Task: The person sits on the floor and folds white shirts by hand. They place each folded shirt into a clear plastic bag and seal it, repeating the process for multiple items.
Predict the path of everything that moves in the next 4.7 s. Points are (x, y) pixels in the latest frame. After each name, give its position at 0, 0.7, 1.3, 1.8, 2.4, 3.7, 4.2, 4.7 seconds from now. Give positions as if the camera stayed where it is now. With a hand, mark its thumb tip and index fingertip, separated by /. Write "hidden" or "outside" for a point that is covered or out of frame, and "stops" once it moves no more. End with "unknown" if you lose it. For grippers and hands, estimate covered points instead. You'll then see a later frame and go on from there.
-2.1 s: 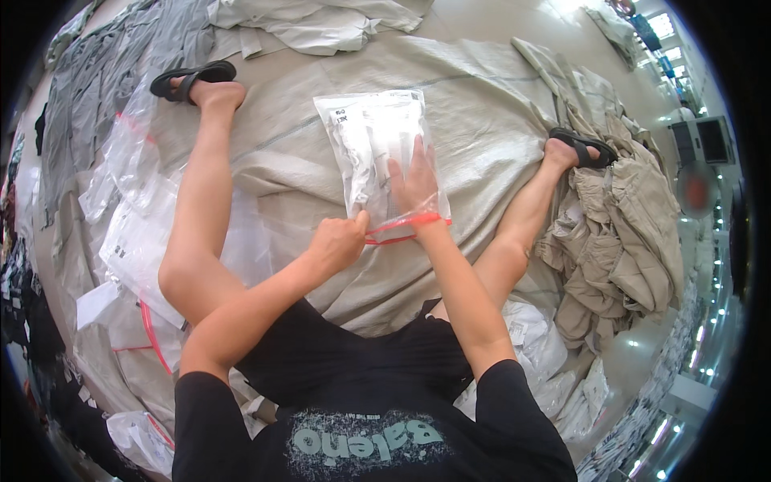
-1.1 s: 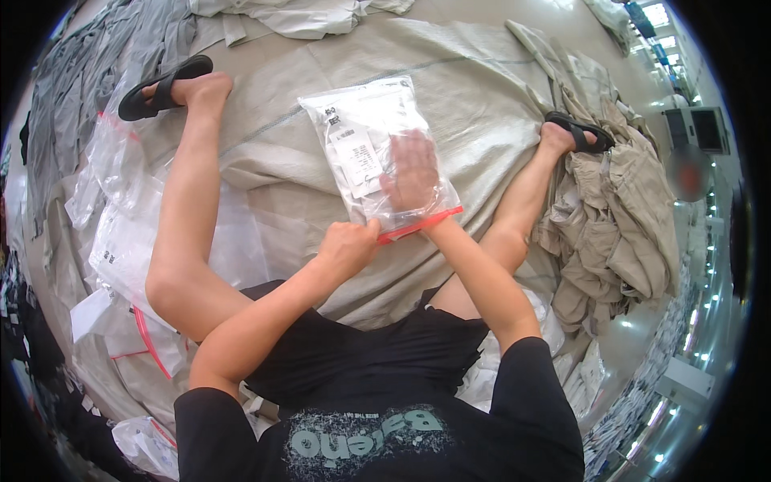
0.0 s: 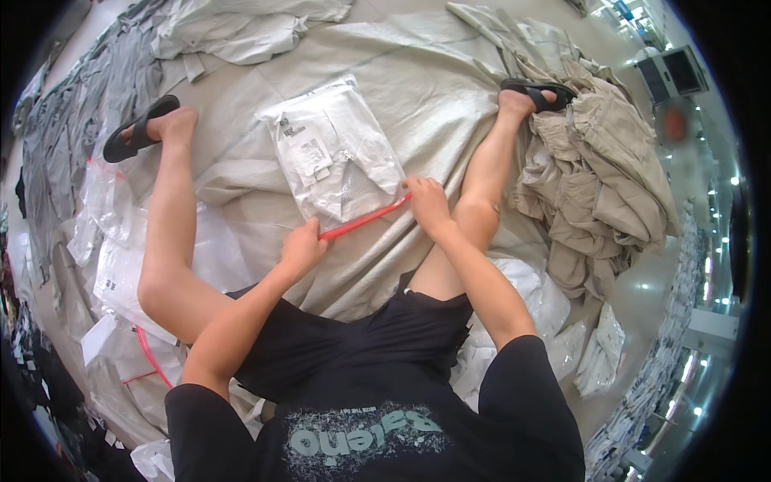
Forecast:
clear red-zip bag containing a folded white shirt: (335, 158) (325, 196) (317, 187) (317, 186) (324, 207) hidden hidden hidden
white long-sleeved shirt: (241, 27) (241, 27) (241, 27) (241, 27) (241, 27) (241, 27) (241, 27) (170, 3)
left hand: (320, 234)/(314, 232) (363, 145)/(366, 121) (289, 158)/(291, 148) (241, 233)/(236, 222) (294, 172)/(285, 183) (198, 143)/(195, 136) (199, 163)/(198, 164) (192, 156)/(186, 148)
right hand: (415, 191)/(406, 184) (400, 144)/(394, 140) (409, 135)/(405, 129) (480, 156)/(451, 173) (294, 186)/(300, 153) (512, 232)/(510, 218) (295, 70)/(297, 67) outside

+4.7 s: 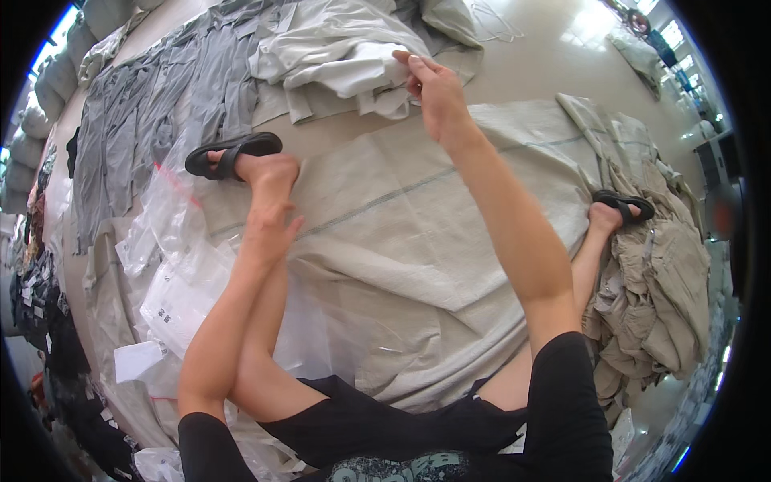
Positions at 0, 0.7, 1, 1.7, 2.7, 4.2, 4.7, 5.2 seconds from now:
white long-sleeved shirt: (337, 54) (380, 214) (382, 205) (401, 290) (537, 392) (455, 275) (433, 277) (437, 268)
left hand: (296, 221)/(290, 210) (369, 273)/(356, 237) (378, 258)/(370, 243) (329, 225)/(326, 186) (24, 283)/(23, 272) (304, 345)/(320, 334) (256, 259)/(238, 215) (293, 294)/(285, 294)
right hand: (411, 58)/(394, 56) (395, 319)/(410, 299) (345, 300)/(368, 278) (487, 154)/(474, 170) (707, 250)/(693, 222) (583, 272)/(568, 260) (444, 245)/(431, 219) (347, 232)/(359, 201)

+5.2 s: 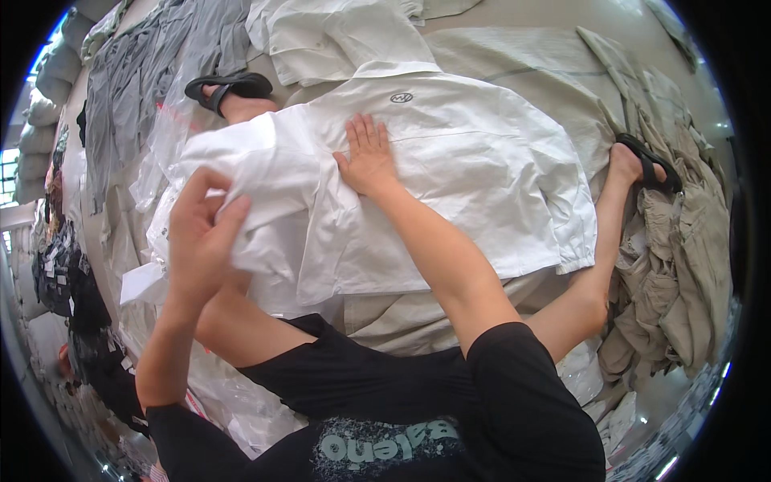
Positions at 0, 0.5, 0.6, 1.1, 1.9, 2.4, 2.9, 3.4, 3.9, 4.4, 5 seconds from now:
white long-sleeved shirt: (428, 187) (465, 179) (467, 179) (461, 183) (466, 189) (468, 191) (467, 192) (468, 186) (444, 180) (432, 181) (432, 206)
left hand: (244, 200)/(236, 199) (521, 247)/(520, 222) (462, 266)/(469, 234) (436, 279)/(439, 252) (373, 107)/(375, 85) (390, 113)/(379, 100) (396, 127)/(377, 100) (420, 138)/(400, 104) (409, 83)/(412, 103) (395, 81)/(382, 95) (413, 205)/(409, 210)
right hand: (338, 152)/(351, 121) (555, 182)/(520, 172) (550, 185)/(526, 178) (502, 186)/(512, 174) (475, 323)/(442, 294) (449, 295)/(454, 261) (438, 321)/(431, 304) (521, 186)/(541, 172) (414, 221)/(427, 179) (519, 187)/(524, 171) (510, 228)/(500, 220)

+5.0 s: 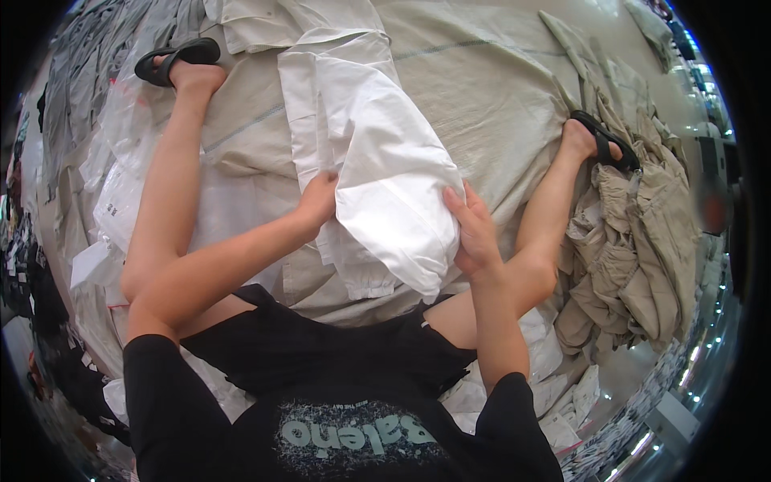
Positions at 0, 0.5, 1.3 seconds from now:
white long-sleeved shirt: (367, 169) (353, 171) (351, 169)
left hand: (349, 170)/(346, 177) (346, 125)/(332, 140) (369, 125)/(364, 95)
right hand: (448, 187)/(438, 181) (392, 229)/(390, 225) (386, 238)/(401, 232)

